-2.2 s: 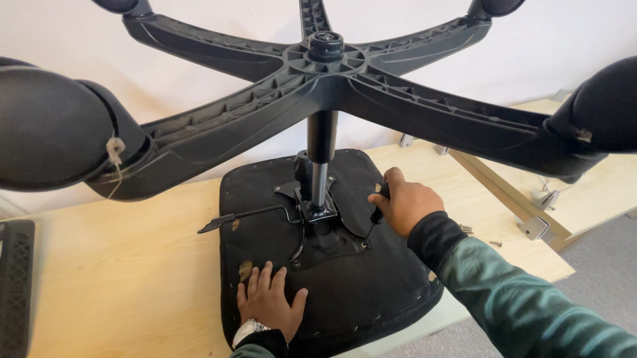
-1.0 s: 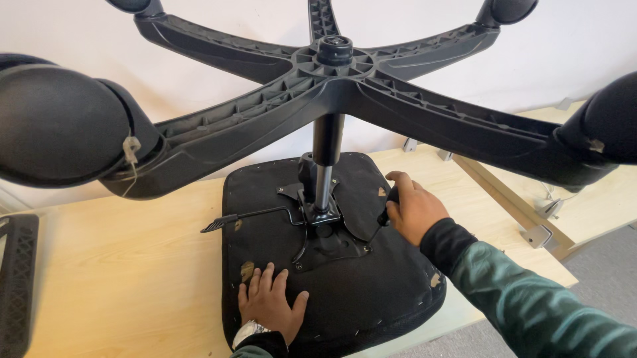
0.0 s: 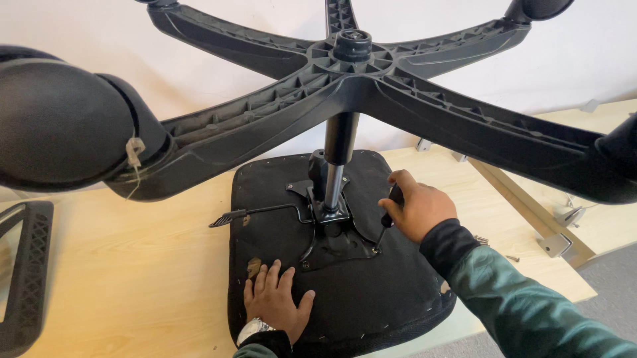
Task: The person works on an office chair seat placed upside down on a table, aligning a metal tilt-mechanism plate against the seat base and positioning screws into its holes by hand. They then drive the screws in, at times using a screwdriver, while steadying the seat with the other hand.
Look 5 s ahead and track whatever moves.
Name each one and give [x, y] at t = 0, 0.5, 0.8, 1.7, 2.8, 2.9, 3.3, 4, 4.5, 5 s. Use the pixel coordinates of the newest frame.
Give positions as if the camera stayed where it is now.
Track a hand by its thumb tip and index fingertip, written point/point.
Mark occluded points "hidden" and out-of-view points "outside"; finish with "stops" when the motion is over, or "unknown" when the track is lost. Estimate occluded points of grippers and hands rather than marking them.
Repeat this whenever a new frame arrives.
black-handled screwdriver: [388, 217] [387, 217] [397, 218] [402, 222] [460, 266] [466, 270] [467, 269] [470, 260] [467, 273] [463, 277]
right hand: [386, 202]/[398, 182] [386, 208]/[397, 181] [396, 208]/[418, 188] [402, 207]/[417, 193] [453, 275]/[464, 267] [456, 274]/[464, 266] [464, 269]/[466, 261] [466, 262]/[467, 254] [462, 271]/[465, 266] [462, 274]/[461, 272]

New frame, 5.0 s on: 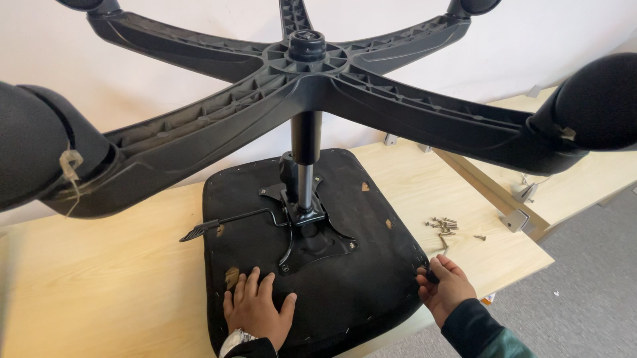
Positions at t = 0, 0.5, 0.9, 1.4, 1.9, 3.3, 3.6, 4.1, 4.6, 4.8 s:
black-handled screwdriver: [436, 263] [435, 255] [436, 261] [431, 260] [364, 250] stops
small metal screw: [444, 242] [444, 242] [444, 242] [444, 242] [444, 242] [293, 259] [288, 264] [281, 263] [281, 266] [279, 268]
left hand: [291, 297]/[268, 276] [291, 296]/[269, 275] [292, 297]/[269, 276] [293, 297]/[270, 276] [293, 297]/[270, 276] [291, 298]/[275, 275] [292, 298]/[277, 272] stops
right hand: [435, 260]/[435, 259] [431, 256]/[434, 251] [435, 260]/[435, 258] [426, 262]/[428, 257] [390, 272]/[395, 249] [301, 257]/[296, 255] [296, 255]/[291, 255] [284, 261]/[285, 261] [282, 265]/[286, 262] [282, 268]/[286, 264]

